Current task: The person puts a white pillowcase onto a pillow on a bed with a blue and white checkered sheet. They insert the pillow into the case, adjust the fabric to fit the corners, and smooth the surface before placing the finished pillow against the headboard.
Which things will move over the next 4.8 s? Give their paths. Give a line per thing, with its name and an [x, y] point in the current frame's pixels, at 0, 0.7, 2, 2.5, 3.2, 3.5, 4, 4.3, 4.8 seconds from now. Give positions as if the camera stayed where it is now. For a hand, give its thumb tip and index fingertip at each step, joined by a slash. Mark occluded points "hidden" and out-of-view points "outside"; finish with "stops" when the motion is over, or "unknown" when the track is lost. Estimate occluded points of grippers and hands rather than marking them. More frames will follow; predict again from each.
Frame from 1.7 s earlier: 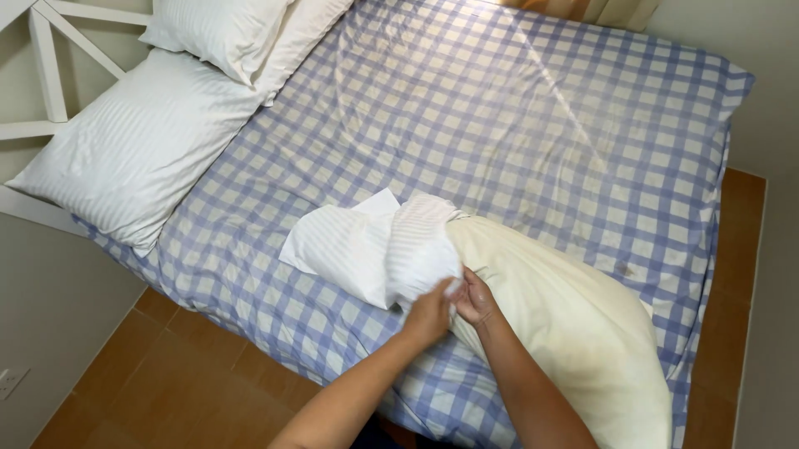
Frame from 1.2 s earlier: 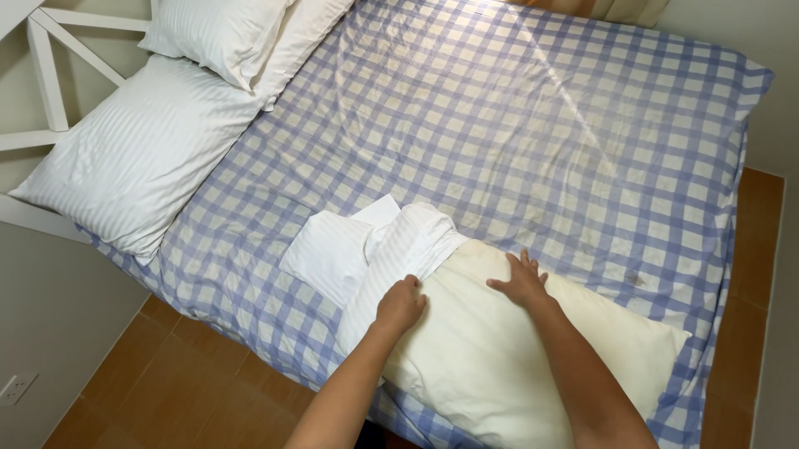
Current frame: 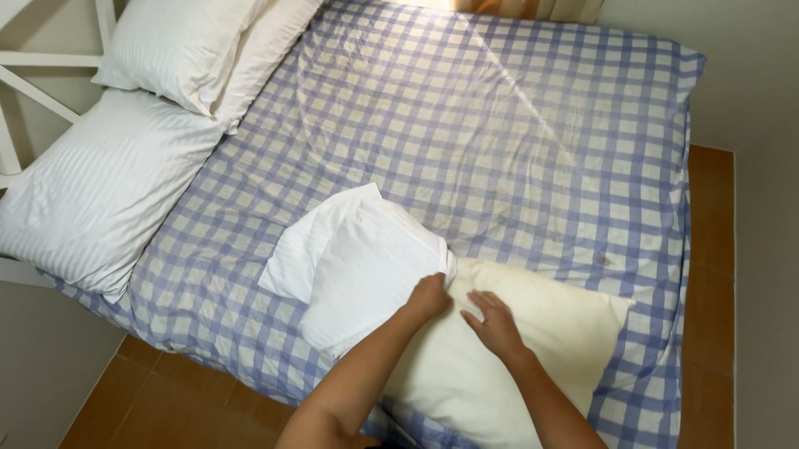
cream pillow: [506, 349] [486, 340] [494, 289] [480, 302] [512, 301] [513, 345] [535, 334] [551, 345] [554, 338]
white striped pillowcase: [360, 264] [359, 260] [371, 224] [365, 222] [330, 213] [344, 230] [350, 241] [389, 265] [384, 252]
left hand: [448, 294]/[444, 282] [417, 297]/[419, 288] [358, 290]/[354, 286] [344, 297]/[331, 284] [366, 233]/[368, 234] [405, 223]/[408, 226] [406, 237]/[403, 235] [478, 280]/[474, 280] [454, 265]/[464, 256]
right hand: [462, 312]/[468, 294] [476, 303]/[504, 254] [447, 301]/[440, 299] [406, 322]/[398, 347] [489, 279]/[481, 280] [523, 281]/[509, 282] [453, 310]/[461, 267] [461, 294]/[459, 285] [454, 303]/[453, 277]

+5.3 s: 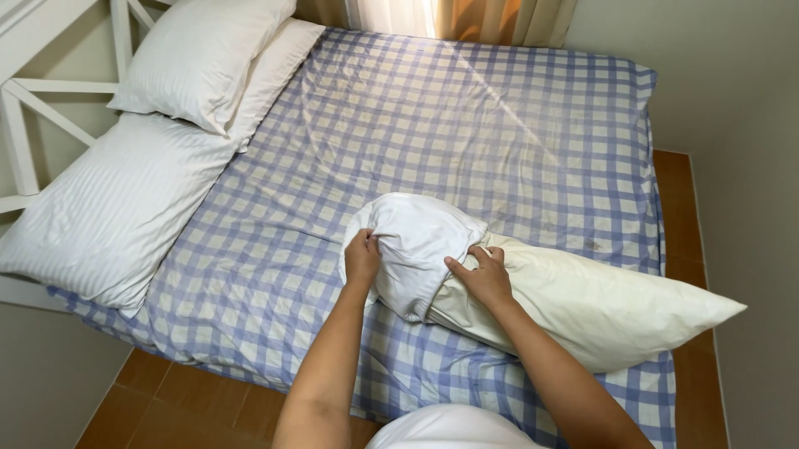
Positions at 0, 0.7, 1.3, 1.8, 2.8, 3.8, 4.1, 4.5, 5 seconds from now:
cream pillow: [568, 302] [546, 316] [551, 285] [568, 279] [579, 296] [570, 292] [567, 286] [576, 294] [566, 288]
white striped pillowcase: [415, 252] [407, 248] [406, 269] [414, 259] [426, 235] [449, 225] [440, 227] [446, 240] [442, 237]
left hand: [377, 237]/[372, 226] [393, 185]/[397, 183] [372, 210]/[371, 206] [479, 291]/[477, 283] [530, 246]/[532, 240] [480, 281]/[473, 265] [465, 268]/[464, 268] [500, 311]/[501, 309] [471, 332]/[454, 324]
right hand: [446, 261]/[469, 253] [451, 271]/[460, 290] [491, 236]/[481, 235] [494, 252]/[488, 257] [512, 288]/[514, 281] [534, 281]/[536, 266] [505, 338]/[518, 293] [508, 332]/[518, 290] [507, 355]/[505, 308]

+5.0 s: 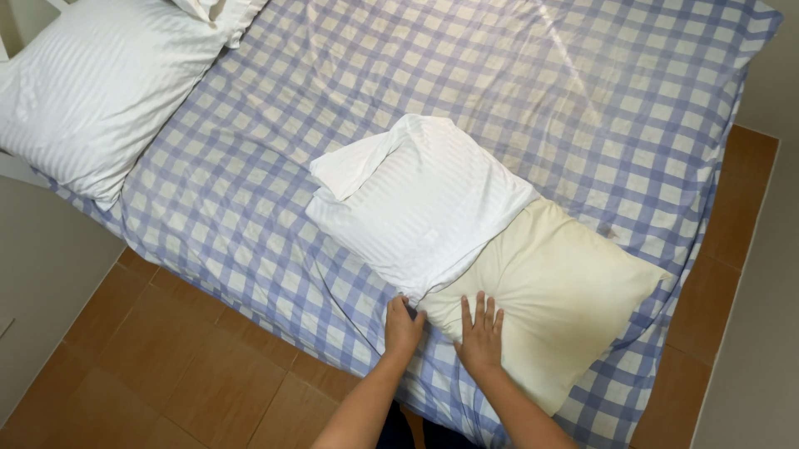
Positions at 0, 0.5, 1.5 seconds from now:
cream pillow: [539, 289] [538, 294] [416, 373]
white striped pillowcase: [418, 202] [423, 200] [330, 215]
left hand: [423, 312]/[409, 299] [411, 271]/[413, 267] [428, 261]/[434, 257]
right hand: [456, 342]/[466, 295] [450, 336]/[478, 286] [424, 313]/[416, 294]

